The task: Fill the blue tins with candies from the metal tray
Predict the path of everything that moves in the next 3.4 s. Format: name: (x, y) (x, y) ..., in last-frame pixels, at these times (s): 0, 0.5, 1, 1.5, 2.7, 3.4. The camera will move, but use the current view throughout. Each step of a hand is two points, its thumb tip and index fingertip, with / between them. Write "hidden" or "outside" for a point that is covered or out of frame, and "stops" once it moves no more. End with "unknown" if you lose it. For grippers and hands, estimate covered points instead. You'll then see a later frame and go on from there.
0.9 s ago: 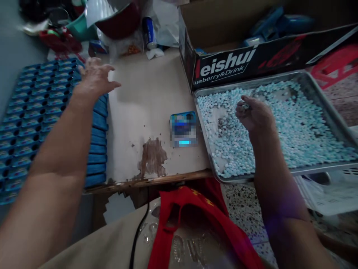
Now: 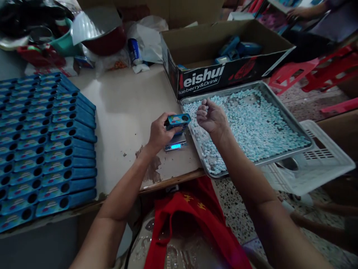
blue tin: (178, 121) (205, 117) (207, 118) (169, 122) (173, 127) (173, 127)
handful of light blue candies: (204, 111) (221, 104) hidden hidden hidden hidden
left hand: (181, 129)/(176, 117) (205, 124)/(203, 113) (207, 125)/(205, 114) (173, 127)/(162, 119) (148, 119)/(139, 120) (148, 124)/(142, 121)
right hand: (200, 88)/(204, 103) (224, 80)/(210, 91) (239, 82)/(223, 93) (224, 140)/(228, 128) (247, 109)/(250, 121) (218, 122)/(219, 127)

